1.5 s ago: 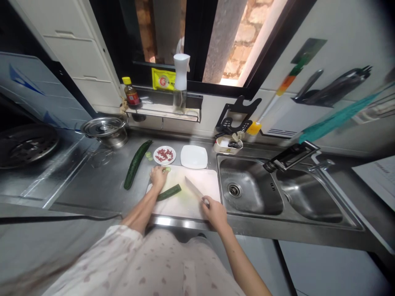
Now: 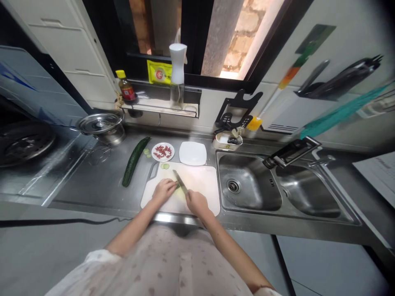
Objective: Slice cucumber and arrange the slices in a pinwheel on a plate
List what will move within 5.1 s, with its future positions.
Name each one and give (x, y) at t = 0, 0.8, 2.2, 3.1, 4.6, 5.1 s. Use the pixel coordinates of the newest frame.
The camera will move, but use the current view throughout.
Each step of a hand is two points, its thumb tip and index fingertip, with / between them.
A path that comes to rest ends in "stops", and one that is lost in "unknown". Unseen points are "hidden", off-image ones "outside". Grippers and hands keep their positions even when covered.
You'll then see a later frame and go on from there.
right hand: (188, 193)/(188, 196) (189, 198)/(188, 198) (187, 194)/(185, 194) (189, 197)/(186, 197) (188, 198)/(185, 198) (191, 204)/(188, 203)

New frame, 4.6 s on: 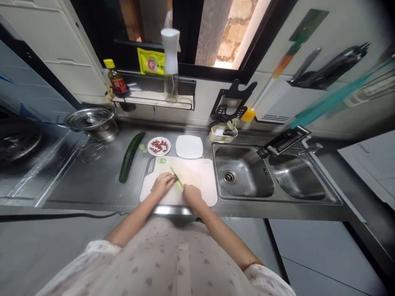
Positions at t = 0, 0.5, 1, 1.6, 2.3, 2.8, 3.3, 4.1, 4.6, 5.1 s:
kitchen knife with black handle: (178, 181) (181, 185) (180, 183) (180, 184) (182, 186) (179, 180) (182, 185) (178, 179) (184, 188) (185, 185)
right hand: (187, 190)/(184, 190) (190, 195)/(187, 195) (188, 193)/(185, 193) (189, 194)/(186, 194) (189, 196)/(188, 196) (187, 190)/(184, 190) (191, 197)/(188, 196) (187, 190)/(184, 189) (193, 199)/(190, 199) (193, 197)/(192, 196)

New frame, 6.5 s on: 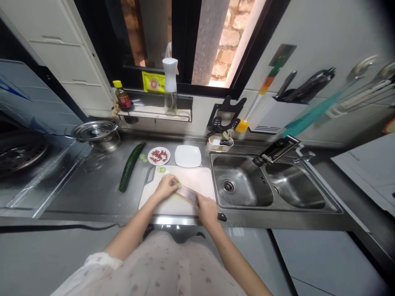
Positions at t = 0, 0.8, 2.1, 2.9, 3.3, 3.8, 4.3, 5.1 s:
kitchen knife with black handle: (189, 195) (192, 191) (192, 188) (182, 186) (180, 187) (179, 189) (180, 189) (181, 192)
thin cucumber slice: (176, 183) (164, 169) stops
left hand: (178, 184)/(178, 183) (165, 169)/(164, 166) (163, 176)/(163, 172) (171, 187)/(173, 185) (173, 188)/(175, 186) stops
right hand: (197, 204)/(197, 195) (202, 202)/(202, 196) (199, 198)/(198, 196) (187, 195)/(187, 198) (186, 195)/(186, 199) (185, 196)/(186, 200) (187, 200)/(187, 200) (190, 204)/(188, 204)

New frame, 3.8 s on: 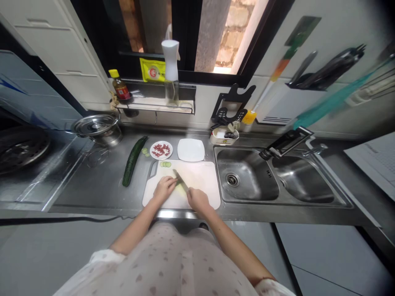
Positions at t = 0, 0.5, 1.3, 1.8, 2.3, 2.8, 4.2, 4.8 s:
right hand: (189, 191)/(189, 194) (191, 195)/(190, 195) (193, 199)/(192, 198) (189, 193)/(187, 193) (192, 197)/(189, 196) stops

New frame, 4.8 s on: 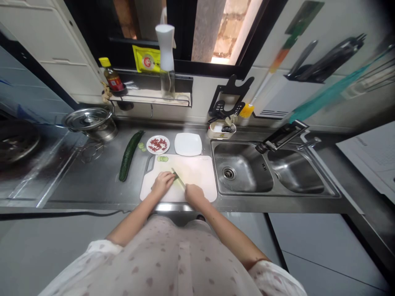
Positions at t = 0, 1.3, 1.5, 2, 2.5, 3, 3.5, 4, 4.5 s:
kitchen knife with black handle: (180, 180) (175, 173) (174, 172) (180, 179) (177, 175) (176, 174) (179, 178) (183, 184) (185, 179)
right hand: (188, 190)/(186, 190) (184, 185)/(182, 185) (183, 183)/(181, 183) (189, 190)/(186, 191) (187, 187)/(184, 188) (186, 186)/(184, 186) (188, 189)/(185, 189) (193, 194)/(190, 195) (195, 189)/(193, 188)

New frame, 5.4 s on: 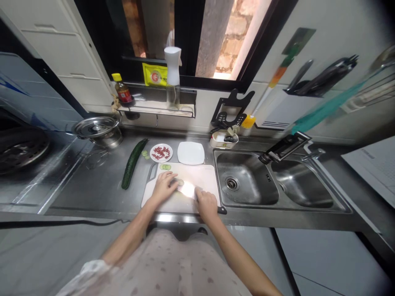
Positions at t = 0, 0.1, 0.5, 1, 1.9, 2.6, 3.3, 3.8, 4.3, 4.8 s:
thin cucumber slice: (180, 183) (179, 182) (180, 182) (172, 171) (171, 167) stops
left hand: (177, 182)/(177, 175) (180, 183)/(179, 177) (182, 183)/(183, 181) (171, 172)/(171, 171) (169, 167)/(170, 166) (170, 168)/(168, 167) (164, 169)/(163, 166) (165, 180)/(165, 180) (171, 184)/(173, 183) (175, 186)/(177, 184)
right hand: (197, 199)/(196, 190) (198, 199)/(197, 190) (199, 200)/(199, 190) (204, 199)/(204, 192) (202, 198)/(202, 191) (201, 198)/(202, 192) (201, 198)/(201, 193) (200, 195)/(200, 192) (192, 192)/(192, 196) (188, 193)/(189, 196)

